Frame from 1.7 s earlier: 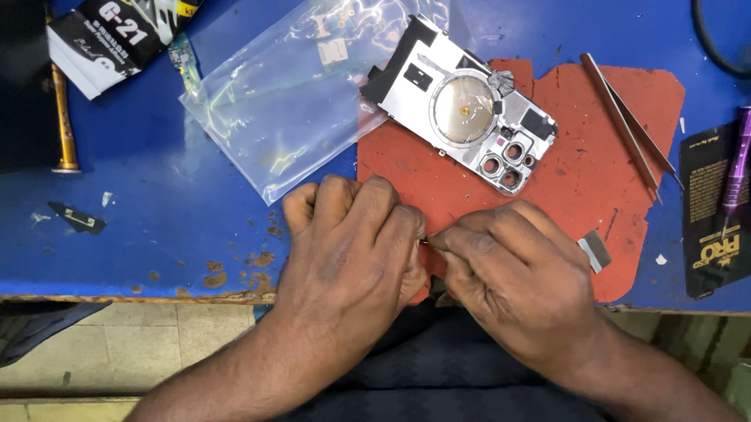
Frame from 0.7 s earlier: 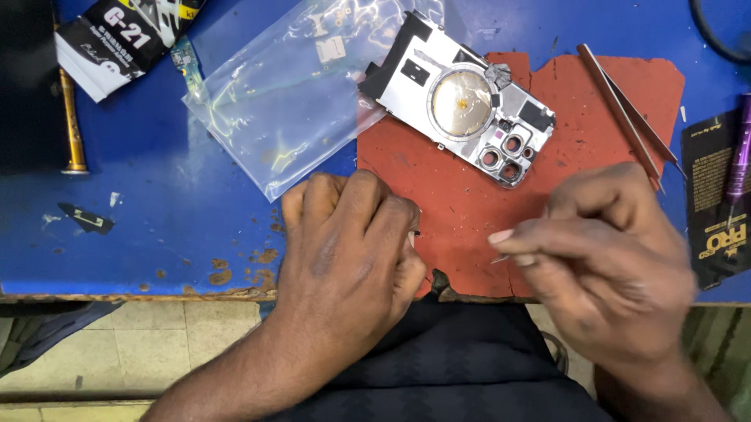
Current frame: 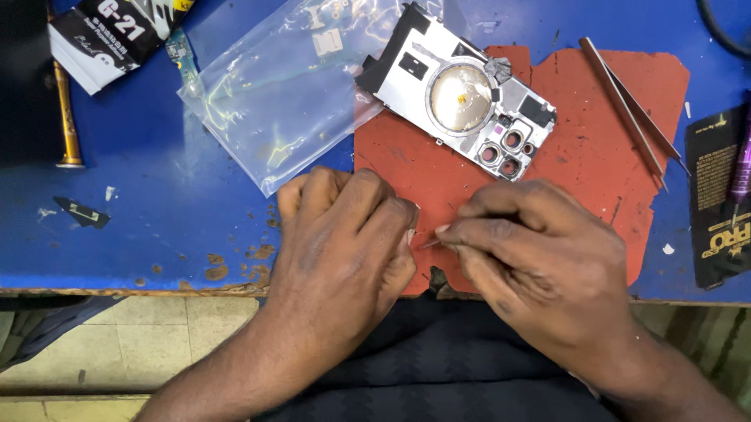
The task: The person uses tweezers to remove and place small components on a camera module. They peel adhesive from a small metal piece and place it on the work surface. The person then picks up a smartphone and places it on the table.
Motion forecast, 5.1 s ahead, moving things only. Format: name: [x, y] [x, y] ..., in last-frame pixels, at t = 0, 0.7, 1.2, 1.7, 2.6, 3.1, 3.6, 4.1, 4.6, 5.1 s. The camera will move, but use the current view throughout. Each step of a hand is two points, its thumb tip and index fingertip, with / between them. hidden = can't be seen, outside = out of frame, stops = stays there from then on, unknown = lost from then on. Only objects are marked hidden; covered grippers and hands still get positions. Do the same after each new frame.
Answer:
narrow craft knife blade: [432, 244] [419, 237] [416, 241] [421, 240] [419, 231] hidden hidden hidden hidden hidden
left hand: [404, 248]/[410, 219] [406, 250]/[411, 225] [407, 252]/[407, 229] [406, 252]/[407, 231] [398, 244]/[405, 224] [406, 236]/[398, 225] [394, 243]/[395, 226] [404, 240]/[397, 221] [396, 239]/[399, 228] [401, 235]/[395, 222]
right hand: [457, 239]/[451, 223] [450, 242]/[434, 226] [440, 258]/[429, 230] [455, 244]/[441, 230] [447, 235]/[434, 222] [434, 234]/[437, 225] [431, 235]/[433, 229] [435, 236]/[436, 230] [440, 243]/[432, 232] [436, 237]/[435, 227]

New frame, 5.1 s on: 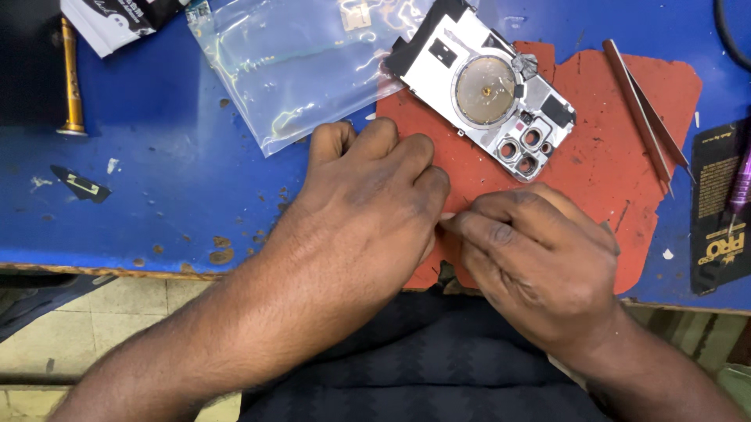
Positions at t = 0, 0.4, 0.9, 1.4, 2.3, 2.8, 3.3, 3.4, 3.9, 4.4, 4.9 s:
tiny metal piece: hidden hidden hidden hidden [416, 211] [422, 222] [420, 223] [420, 223] [418, 225] [416, 226] [420, 235]
narrow craft knife blade: hidden hidden hidden hidden [449, 217] [430, 223] [428, 226] [427, 226] [424, 229] [423, 227] [446, 232]
left hand: [426, 222]/[420, 209] [431, 222]/[419, 210] [443, 220]/[425, 207] [441, 219]/[429, 199] [404, 216]/[408, 191] [401, 243]/[411, 213] [411, 246]/[423, 213] [407, 247]/[419, 210] [405, 234]/[417, 207] [396, 235]/[412, 206] [402, 248]/[411, 225]
right hand: [458, 228]/[461, 217] [458, 234]/[457, 218] [456, 233]/[459, 207] [471, 233]/[457, 214] [478, 224]/[468, 206] [455, 233]/[454, 213] [453, 233]/[453, 217] [452, 231]/[451, 215] [447, 236]/[443, 220] [447, 234]/[448, 219] [461, 227]/[466, 218]

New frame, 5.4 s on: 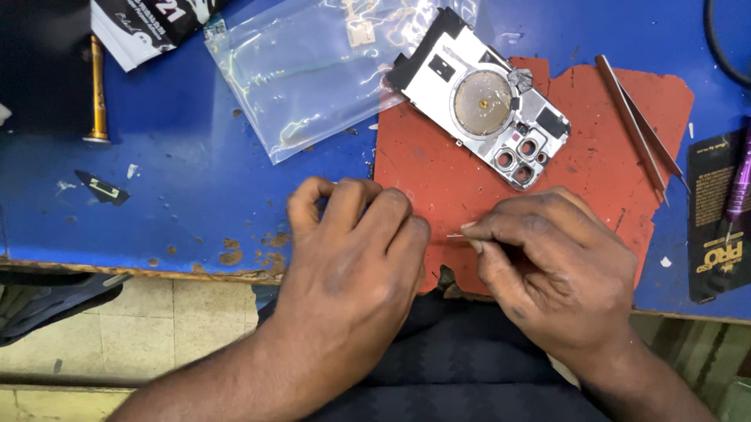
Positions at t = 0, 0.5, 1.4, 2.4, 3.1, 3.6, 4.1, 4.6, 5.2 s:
tiny metal piece: [419, 233] [415, 227] hidden hidden hidden [416, 212] [488, 224] [542, 233] [542, 259]
narrow craft knife blade: [456, 236] [422, 227] hidden hidden hidden [465, 209] [515, 222] [526, 221] [541, 219]
left hand: [414, 258]/[415, 240] [386, 228]/[393, 211] [390, 229]/[396, 212] [398, 221]/[397, 208] [390, 220]/[390, 204] [414, 219]/[402, 200] [466, 224]/[462, 212] [534, 234]/[537, 220] [542, 259]/[571, 248]
right hand: [477, 233]/[481, 224] [453, 235]/[444, 220] [440, 236]/[435, 221] [449, 236]/[436, 217] [450, 227]/[447, 218] [490, 217]/[477, 192] [550, 246]/[541, 219] [547, 234]/[537, 227] [541, 263]/[522, 250]

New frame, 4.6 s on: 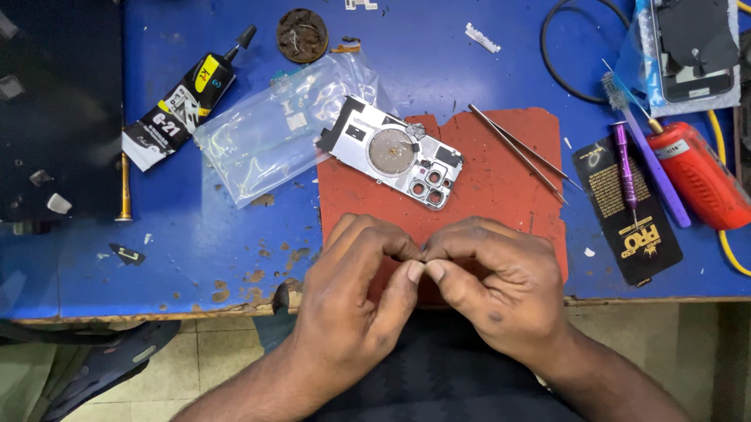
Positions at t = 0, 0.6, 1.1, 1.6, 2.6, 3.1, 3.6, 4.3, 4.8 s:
metal tweezers: [522, 152] [522, 152] [522, 152] [522, 152] [750, 76] [570, 30] [519, 52] [515, 70] [540, 36]
tiny metal piece: [424, 263] [432, 284] [434, 278] [427, 241] [448, 82] [432, 85] [430, 90] [428, 94] [433, 95]
left hand: [411, 264]/[403, 254] [429, 284]/[423, 273] [431, 279]/[424, 266] [416, 242]/[409, 234] [400, 103]/[418, 83] [386, 125]/[422, 87] [386, 143]/[418, 95] [401, 142]/[414, 96] [392, 142]/[418, 100]
right hand: [438, 263]/[433, 258] [447, 287]/[433, 278] [443, 283]/[442, 267] [489, 240]/[492, 231] [708, 124]/[713, 67] [495, 52]/[516, 40] [452, 66]/[474, 58] [455, 65]/[471, 72] [469, 43]/[497, 43]

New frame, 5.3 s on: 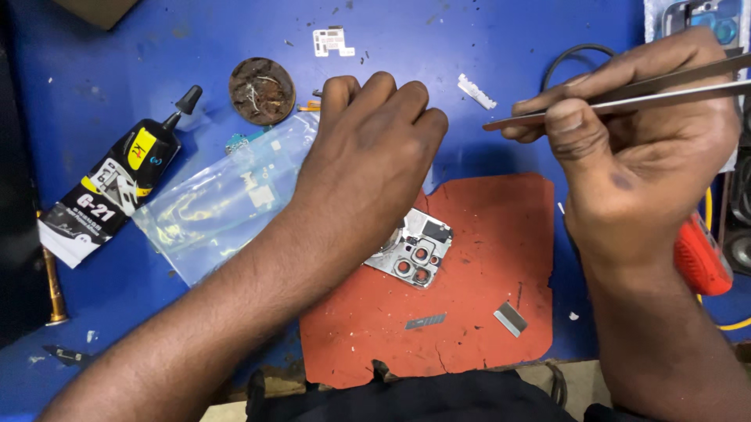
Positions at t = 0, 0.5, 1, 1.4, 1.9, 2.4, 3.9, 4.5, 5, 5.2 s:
metal tweezers: [634, 97] [672, 99] [574, 91] [517, 104] [513, 107] [520, 110] [644, 111] [563, 98] [510, 112] [498, 126]
clear plastic bag: [232, 197] [232, 197] [232, 197] [232, 197] [232, 197] [232, 197] [232, 197] [232, 197] [220, 210] [223, 218]
left hand: [401, 148]/[420, 142] [413, 146]/[420, 130] [393, 166]/[413, 140] [385, 182]/[408, 143] [389, 177]/[404, 140] [387, 178]/[405, 137] [410, 137]/[413, 133] [373, 199]/[406, 151] [367, 204]/[403, 156] [372, 209]/[409, 154]
right hand: [566, 101]/[596, 90] [595, 103]/[615, 96] [481, 105]/[532, 90] [451, 100]/[481, 105] [460, 106]/[471, 114] [454, 99]/[478, 117] [543, 109]/[592, 102] [473, 112]/[520, 93] [443, 120]/[462, 127] [455, 115]/[458, 123]

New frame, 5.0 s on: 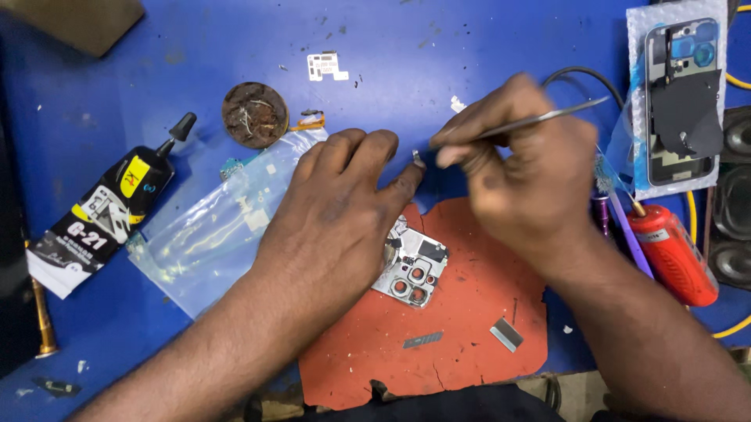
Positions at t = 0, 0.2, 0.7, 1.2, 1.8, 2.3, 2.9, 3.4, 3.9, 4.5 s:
metal tweezers: [519, 123] [505, 136] [504, 144] [500, 149] [588, 109] [552, 123] [522, 145] [480, 157] [493, 165] [499, 162]
clear plastic bag: [225, 225] [228, 234] [231, 236] [238, 235] stops
left hand: [372, 216]/[408, 166] [378, 221]/[415, 164] [374, 221]/[414, 164] [366, 221]/[412, 166] [383, 227]/[413, 165] [372, 210]/[410, 160] [401, 189]/[409, 169] [385, 183]/[401, 169] [402, 181]/[422, 168] [395, 175]/[406, 159]
right hand: [449, 131]/[468, 138] [462, 125]/[464, 134] [461, 131]/[460, 144] [458, 133]/[454, 144] [493, 112]/[529, 114] [462, 131]/[504, 127] [495, 133]/[475, 132] [472, 174]/[495, 150] [494, 197]/[524, 158] [475, 173]/[494, 147]

